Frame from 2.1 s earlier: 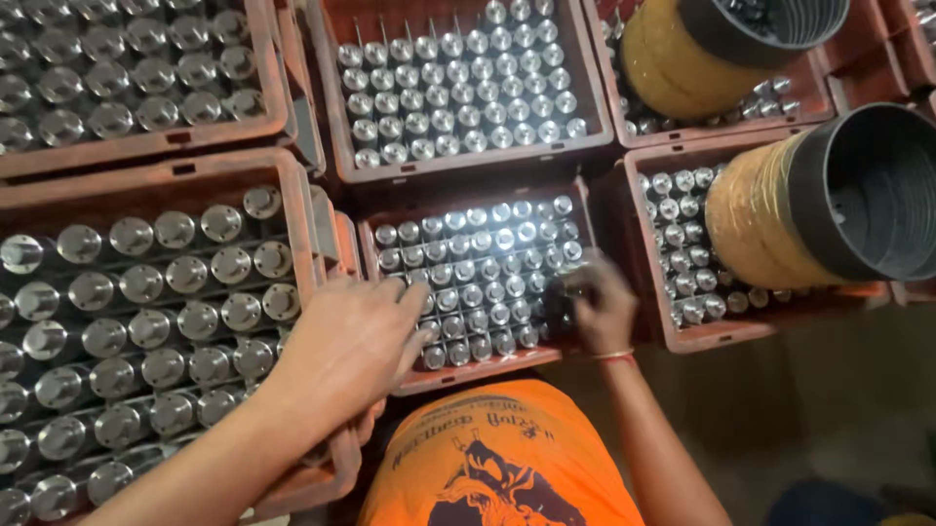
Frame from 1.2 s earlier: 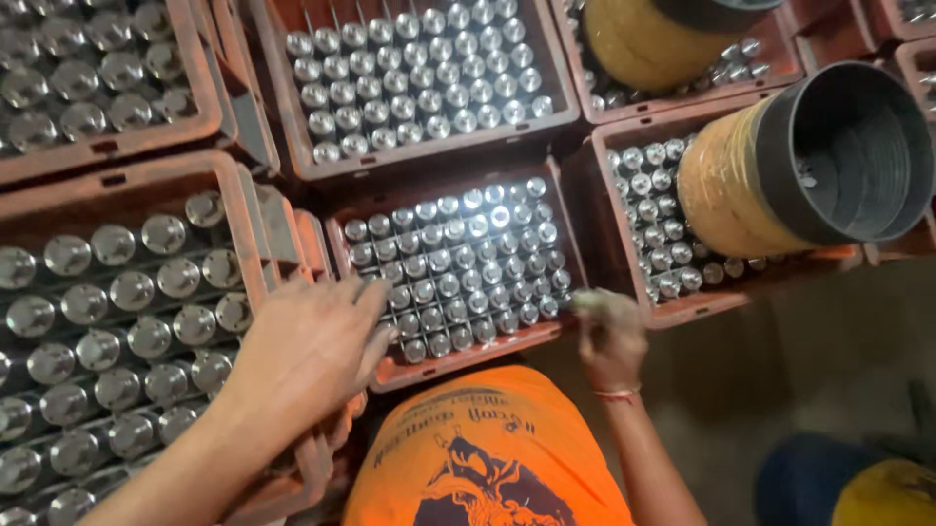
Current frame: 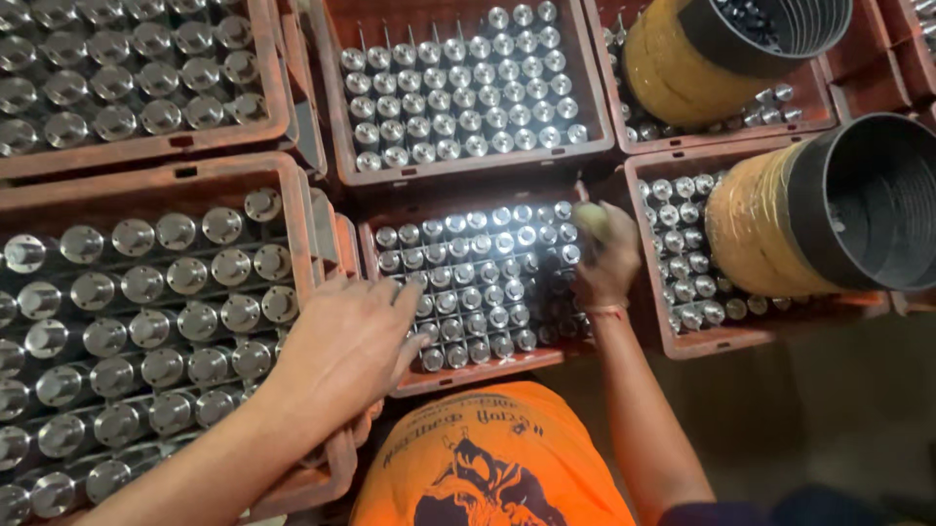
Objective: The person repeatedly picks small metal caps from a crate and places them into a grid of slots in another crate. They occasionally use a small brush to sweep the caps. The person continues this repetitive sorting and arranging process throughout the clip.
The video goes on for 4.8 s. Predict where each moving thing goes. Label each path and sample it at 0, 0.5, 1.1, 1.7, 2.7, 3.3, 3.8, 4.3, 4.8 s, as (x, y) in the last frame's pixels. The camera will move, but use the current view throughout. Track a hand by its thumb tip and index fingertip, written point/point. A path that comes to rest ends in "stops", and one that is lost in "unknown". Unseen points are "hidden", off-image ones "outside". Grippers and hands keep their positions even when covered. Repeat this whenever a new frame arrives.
black tub wrapped in yellow tape: (822, 209) (822, 209) (822, 209) (822, 209) (823, 215) (684, 34) (490, 10) stops
white plastic rod tool: (589, 219) (576, 195) (918, 195) (806, 207) (788, 217) (628, 50) (483, 26) stops
red crate of metal cylinders: (749, 245) (749, 245) (749, 245) (749, 245) (749, 245) (749, 245) (749, 245) (731, 250) (646, 270)
left hand: (421, 343)/(407, 295) (421, 342)/(405, 298) (416, 355)/(415, 294) (454, 394)/(444, 360) (614, 294)/(576, 275) (625, 277)/(582, 274) (623, 288)/(583, 291) (607, 297)/(568, 292) (540, 322)/(502, 318)
right hand: (585, 230)/(607, 206) (564, 198)/(585, 172) (895, 231)/(931, 220) (847, 214)/(862, 207) (793, 300)/(829, 268) (706, 151)/(727, 124) (574, 135)/(582, 74) (763, 280)/(782, 261) (743, 262)/(773, 240)

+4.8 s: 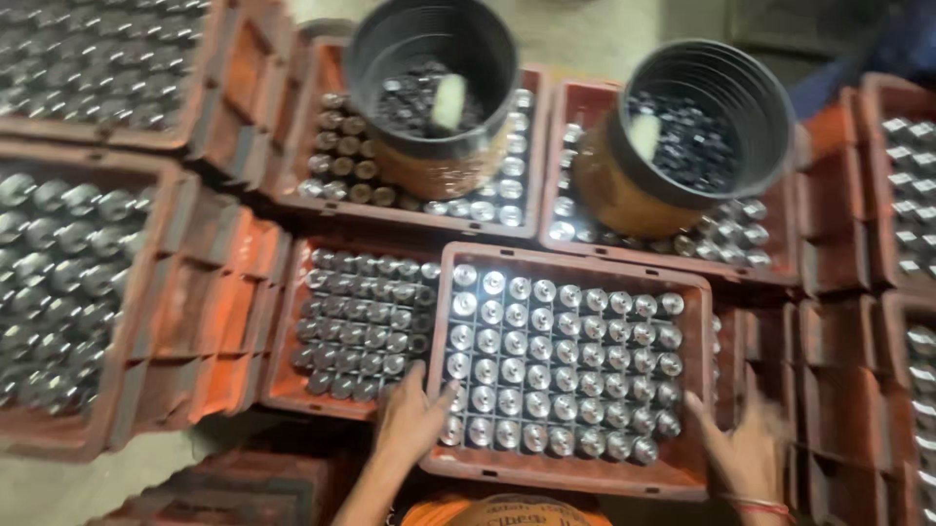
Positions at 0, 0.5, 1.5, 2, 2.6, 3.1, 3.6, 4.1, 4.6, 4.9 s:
black tub wrapped in yellow tape: (431, 91) (431, 91) (431, 91) (459, 102) (675, 377) (668, 364) (669, 366) (672, 372) (667, 360) (667, 359)
white plastic rod tool: (449, 102) (449, 102) (449, 102) (464, 110) (660, 367) (656, 350) (658, 350) (662, 355) (652, 347) (652, 346)
red crate of metal cylinders: (567, 371) (484, 343) (398, 330) (395, 332) (375, 324) stops
white plastic rod tool: (643, 137) (643, 137) (643, 137) (643, 137) (643, 137) (643, 137) (665, 149) (687, 160) (708, 171) (695, 164)
left hand: (456, 388)/(428, 371) (363, 346)/(341, 329) (372, 380)/(355, 361) (376, 368)/(359, 355) (587, 187)/(633, 195) (436, 110)/(454, 139) (649, 137)/(643, 116) (656, 164)/(659, 99) (665, 167)/(678, 149) (610, 181)/(610, 149)
right hand: (695, 401)/(738, 388) (607, 368)/(608, 362) (485, 227)/(525, 176) (466, 207)/(488, 190) (653, 461)/(672, 438) (646, 442)/(660, 429) (641, 444)/(661, 435) (645, 451)/(663, 443) (649, 445)/(667, 429) (644, 437)/(657, 423)

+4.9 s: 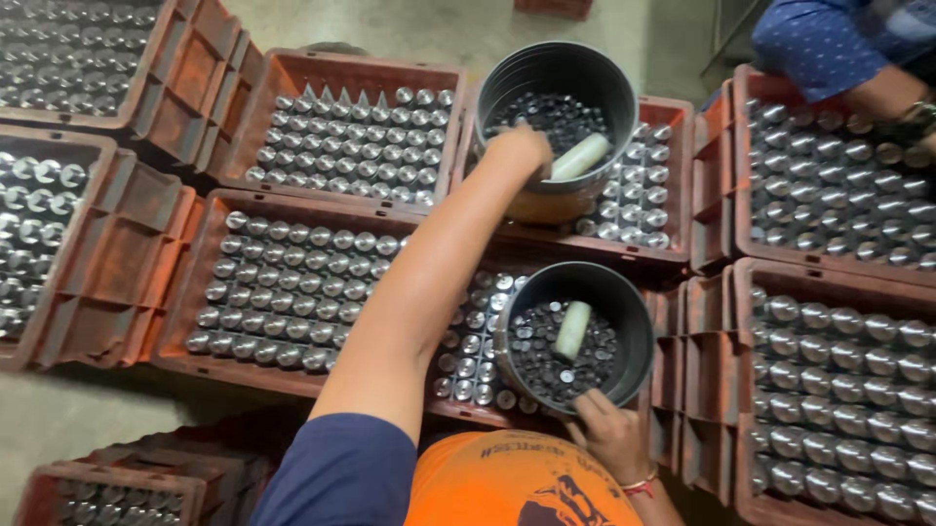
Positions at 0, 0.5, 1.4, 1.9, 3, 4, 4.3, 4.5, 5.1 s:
handful of small dark metal caps: hidden hidden hidden (555, 131) (393, 361) (386, 357) (406, 362) (402, 350) (357, 372)
left hand: (540, 177)/(545, 149) (537, 173)/(547, 140) (545, 118)/(539, 112) (576, 105)/(579, 120) (404, 331)/(417, 346) (380, 361)/(382, 355) (397, 365)/(398, 362) (397, 352)/(398, 347) (358, 358)/(366, 364)
right hand: (563, 419)/(575, 405) (561, 421)/(572, 412) (562, 413)/(575, 406) (566, 416)/(580, 401) (439, 270)/(447, 255) (355, 356)/(371, 335) (369, 348)/(380, 335) (382, 335)/(390, 328) (373, 366)/(375, 359)

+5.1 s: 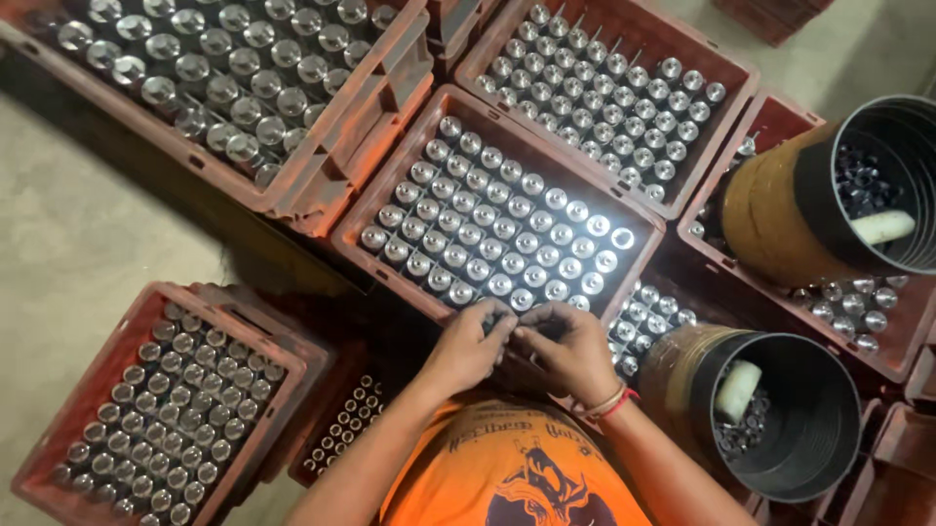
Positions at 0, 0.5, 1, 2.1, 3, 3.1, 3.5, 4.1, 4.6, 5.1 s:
handful of small dark metal caps: (505, 333) (479, 309) (496, 271) (488, 282) (493, 274) (486, 275) (474, 274) (479, 270) (478, 286) (475, 293)
left hand: (514, 321)/(514, 328) (491, 288)/(499, 293) (515, 253)/(518, 262) (506, 263)/(513, 272) (512, 249)/(515, 263) (508, 252)/(512, 265) (481, 252)/(496, 264) (497, 247)/(509, 255) (491, 261)/(508, 261) (490, 269)/(497, 278)
right hand: (521, 334)/(523, 327) (594, 256)/(600, 243) (615, 247)/(627, 247) (606, 232)/(604, 229) (584, 220)/(595, 211) (582, 218)/(591, 206) (577, 236)/(579, 218) (578, 220)/(588, 217) (505, 263)/(508, 254) (559, 207)/(568, 204)

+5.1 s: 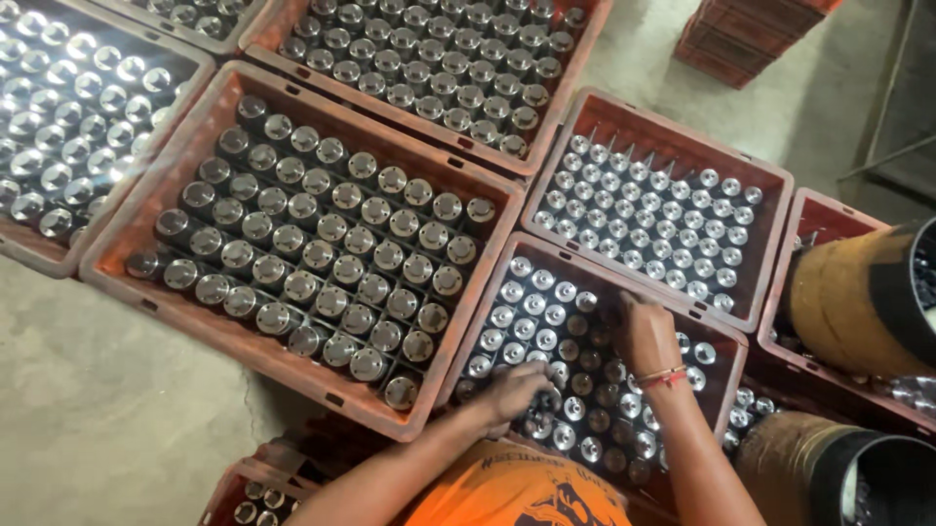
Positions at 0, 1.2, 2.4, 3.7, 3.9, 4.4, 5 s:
handful of small dark metal caps: (540, 400) (539, 387) (524, 370) (521, 381) (527, 400) (521, 389) (521, 375)
left hand: (550, 375)/(558, 382) (544, 360)/(550, 366) (526, 350)/(532, 349) (523, 344)/(536, 373) (529, 372)/(543, 380) (526, 363)/(522, 368) (536, 359)/(525, 349)
right hand: (613, 309)/(620, 305) (582, 320)/(589, 312) (570, 329)/(574, 318) (545, 331)/(546, 319) (557, 285)/(550, 272) (562, 282)/(560, 280) (540, 379)/(527, 352)

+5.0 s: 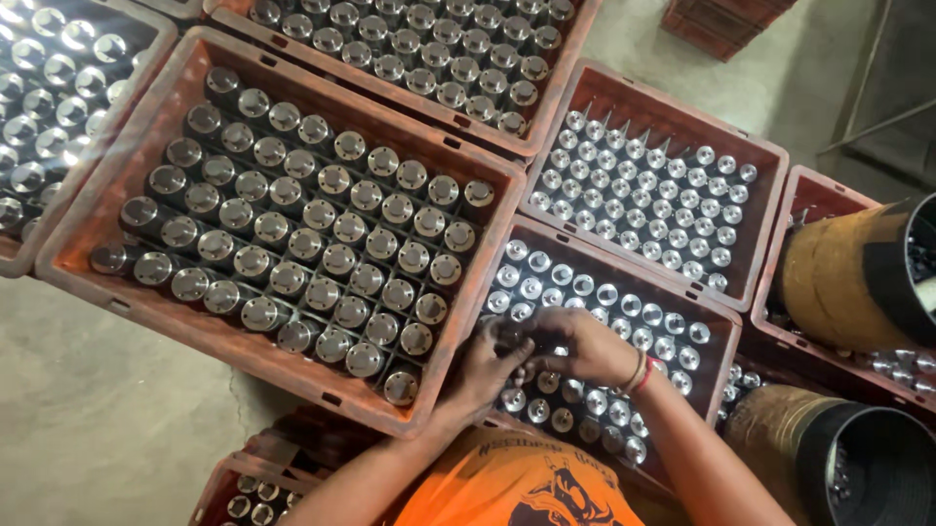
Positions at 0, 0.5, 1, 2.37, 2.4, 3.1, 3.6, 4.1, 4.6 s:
handful of small dark metal caps: (515, 358) (515, 387) (513, 384) (510, 365) (508, 362) (504, 370) (509, 375) (500, 382) (505, 385)
left hand: (531, 342)/(519, 331) (519, 366)/(528, 364) (522, 354)/(528, 371) (527, 344)/(525, 348) (524, 343)/(522, 346) (505, 344)/(524, 349) (516, 349)/(525, 335) (508, 362)/(513, 356) (513, 357)/(518, 366)
right hand: (536, 363)/(522, 336) (521, 257)/(513, 243) (533, 269)/(529, 246) (516, 283)/(511, 273) (519, 297)/(511, 282) (535, 284)/(532, 274) (534, 315)/(543, 301) (515, 312)/(514, 298) (504, 310)/(504, 300)

